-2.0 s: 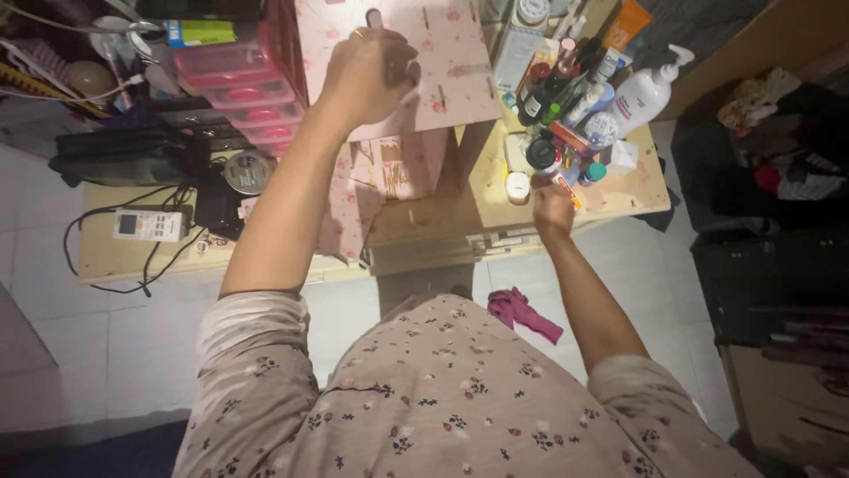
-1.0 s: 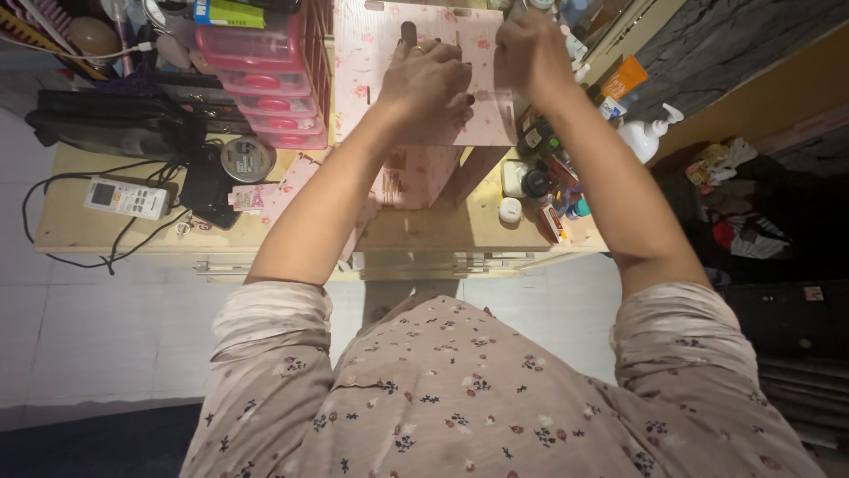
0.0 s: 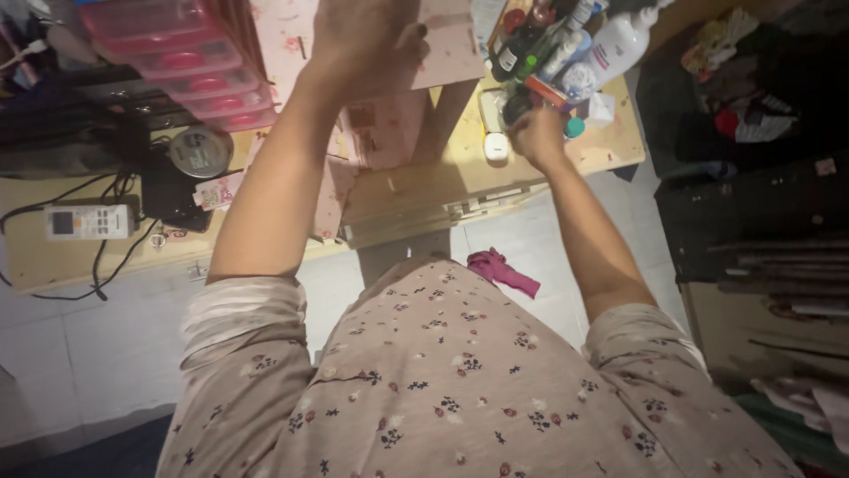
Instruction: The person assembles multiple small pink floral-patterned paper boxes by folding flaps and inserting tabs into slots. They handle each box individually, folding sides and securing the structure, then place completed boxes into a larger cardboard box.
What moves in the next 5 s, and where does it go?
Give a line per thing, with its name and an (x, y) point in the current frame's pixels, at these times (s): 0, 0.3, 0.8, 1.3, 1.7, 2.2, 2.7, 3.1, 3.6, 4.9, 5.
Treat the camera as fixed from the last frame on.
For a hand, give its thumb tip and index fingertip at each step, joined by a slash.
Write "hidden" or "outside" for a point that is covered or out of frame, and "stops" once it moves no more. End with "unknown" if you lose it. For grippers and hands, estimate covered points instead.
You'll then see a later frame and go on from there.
pink floral organizer box: (382, 73) (389, 64) (376, 45) (374, 54) (370, 56) (390, 68) (397, 73) (380, 51) (369, 28) (328, 32) (326, 36)
left hand: (424, 35)/(408, 20) (421, 34)/(401, 26) (417, 32)/(407, 7) (423, 34)/outside (422, 29)/(411, 9) (433, 36)/(415, 27) (426, 39)/(406, 30) (421, 34)/(410, 11) (373, 3)/outside outside outside
right hand: (521, 132)/(515, 128) (514, 154)/(514, 154) (515, 133)/(518, 135) (482, 29)/(483, 27) (480, 52)/(485, 47) (545, 70)/(534, 61) (520, 148)/(520, 146) (517, 135)/(517, 137) outside outside outside

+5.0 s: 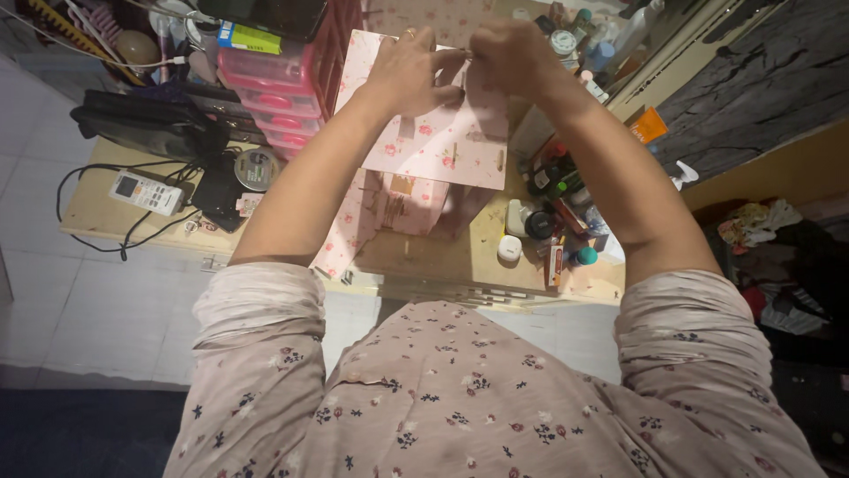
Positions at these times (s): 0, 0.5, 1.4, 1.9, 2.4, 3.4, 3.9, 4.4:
pink floral organizer box: (424, 130) (430, 129) (464, 162) (459, 142) (456, 136) hidden hidden (457, 162)
left hand: (458, 99)/(466, 59) (461, 95)/(463, 61) (481, 121)/(464, 113) (482, 94)/(471, 72) (487, 84)/(498, 58) unknown
right hand: (477, 59)/(484, 52) (500, 65)/(500, 61) (550, 255)/(547, 250) (557, 222)/(557, 221) (500, 66)/(500, 65) (580, 141)/(576, 143) (525, 260)/(530, 247) (564, 256)/(561, 252)

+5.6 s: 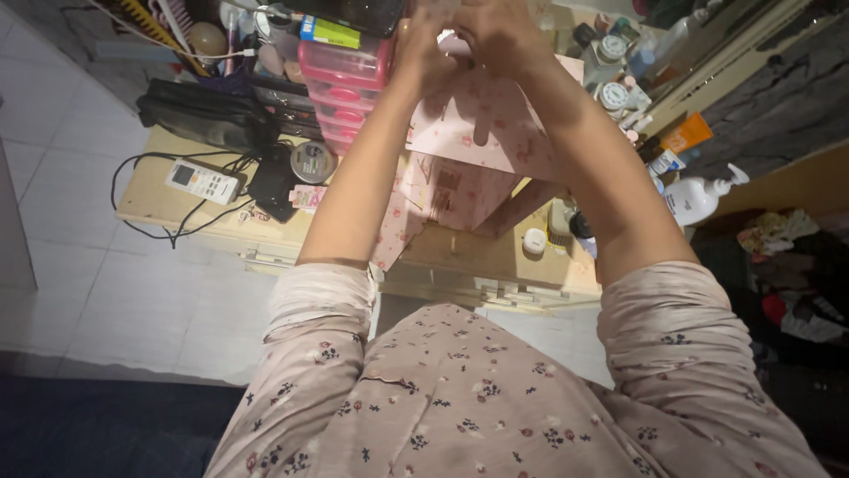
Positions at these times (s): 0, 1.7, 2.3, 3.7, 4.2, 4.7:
pink floral organizer box: (471, 133) (507, 166) (509, 171) (494, 175) (490, 161) (490, 161)
pink floral divider panel: (394, 226) (394, 226) (394, 226) (394, 226) (355, 224) (355, 212)
left hand: (460, 61)/(458, 20) (509, 133)/(504, 122) (544, 159)/(543, 149) (380, 131)/(371, 132) (313, 225)/(312, 216) (322, 206)/(327, 207)
right hand: (461, 29)/(459, 27) (545, 261)/(557, 247) (580, 244)/(577, 234) (489, 240)/(488, 237) (378, 246)/(377, 224) (357, 245)/(355, 212)

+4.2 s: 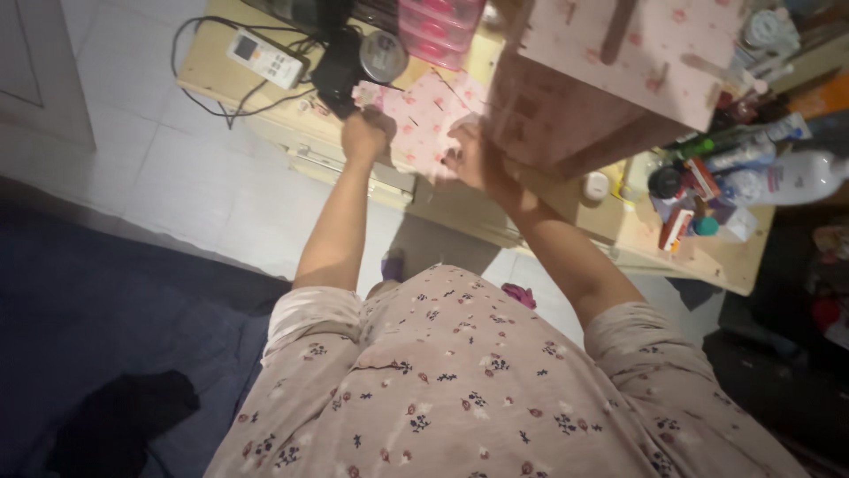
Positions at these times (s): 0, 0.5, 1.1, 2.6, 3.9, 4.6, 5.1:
pink floral organizer box: (604, 80) (604, 80) (604, 80) (604, 80) (639, 26) (642, 32) (650, 42)
pink floral divider panel: (427, 130) (425, 114) (442, 104) (600, 128) stops
left hand: (379, 124)/(379, 114) (391, 105)/(396, 107) (397, 109)/(400, 113) outside (705, 12)/outside (676, 18)/outside outside
right hand: (448, 160)/(451, 133) (425, 154)/(430, 116) (437, 144)/(432, 114) (730, 3)/(730, 2) (727, 15)/(725, 14) (733, 19)/(731, 23) (676, 82)/(731, 5)

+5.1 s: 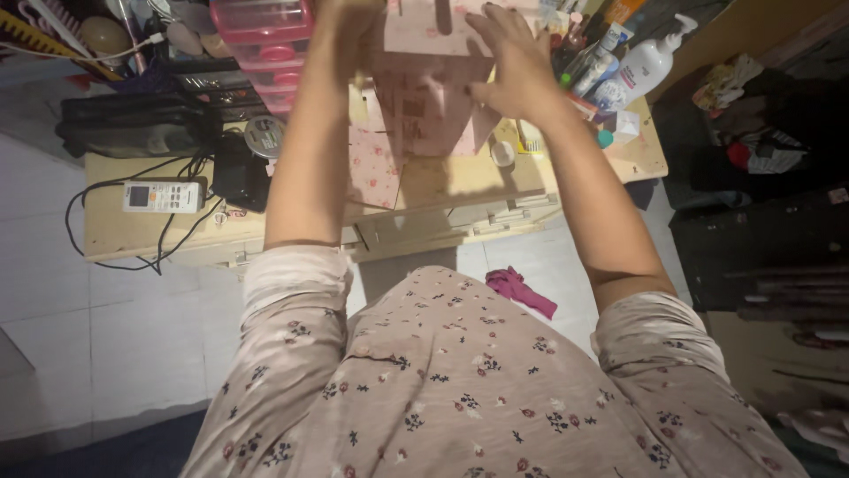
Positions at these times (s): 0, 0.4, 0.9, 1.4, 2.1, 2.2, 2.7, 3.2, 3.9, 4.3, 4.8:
pink floral organizer box: (444, 64) (459, 57) (437, 40) (453, 36) (421, 52) (422, 53) (422, 72) (452, 55) stops
pink floral divider panel: (371, 166) (371, 166) (371, 166) (371, 166) (371, 166) (371, 166) (371, 166) (357, 175) (387, 164) (446, 126) (540, 43)
left hand: (401, 8)/outside (398, 56)/(401, 43) (385, 120)/(380, 116) (368, 95)/(360, 90) (337, 80)/(331, 79) (337, 78)/(332, 78) (337, 77)/(333, 82) (342, 153)/(325, 139) (379, 106)/(370, 100) (381, 110)/(373, 105) (394, 98)/(393, 70)
right hand: (479, 85)/(479, 19) (509, 45)/outside (531, 23)/outside (568, 49)/(567, 14) (513, 109)/(512, 110) (510, 110)/(509, 115) (504, 118)/(507, 110) (406, 193)/(408, 194) (428, 185)/(427, 183) (490, 148)/(486, 146) (569, 55)/(569, 48)

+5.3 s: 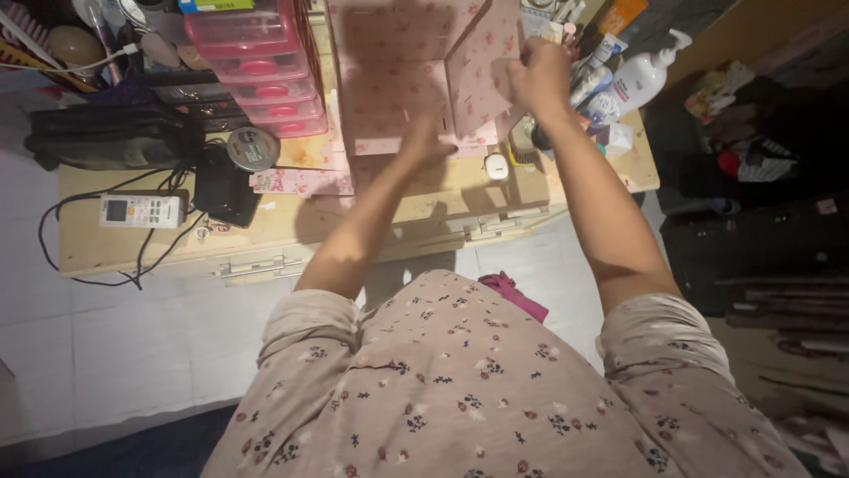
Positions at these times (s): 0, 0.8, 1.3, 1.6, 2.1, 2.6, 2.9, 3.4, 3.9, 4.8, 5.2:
pink floral divider panel: (483, 69) (483, 69) (466, 61) (462, 50) (453, 42) (423, 44) (431, 47) (463, 33) (462, 41) (459, 57) (456, 60)
left hand: (454, 147)/(444, 103) (393, 65)/(403, 36) unknown
right hand: (515, 63)/(518, 55) (488, 50)/(494, 50) (504, 58)/(513, 55) (528, 54)/(534, 49) (539, 51)/(541, 47) (501, 85)/(502, 58) (457, 101)/(471, 68) (512, 60)/(515, 37) (501, 97)/(503, 89) (477, 115)/(479, 131) (477, 116)/(479, 128)

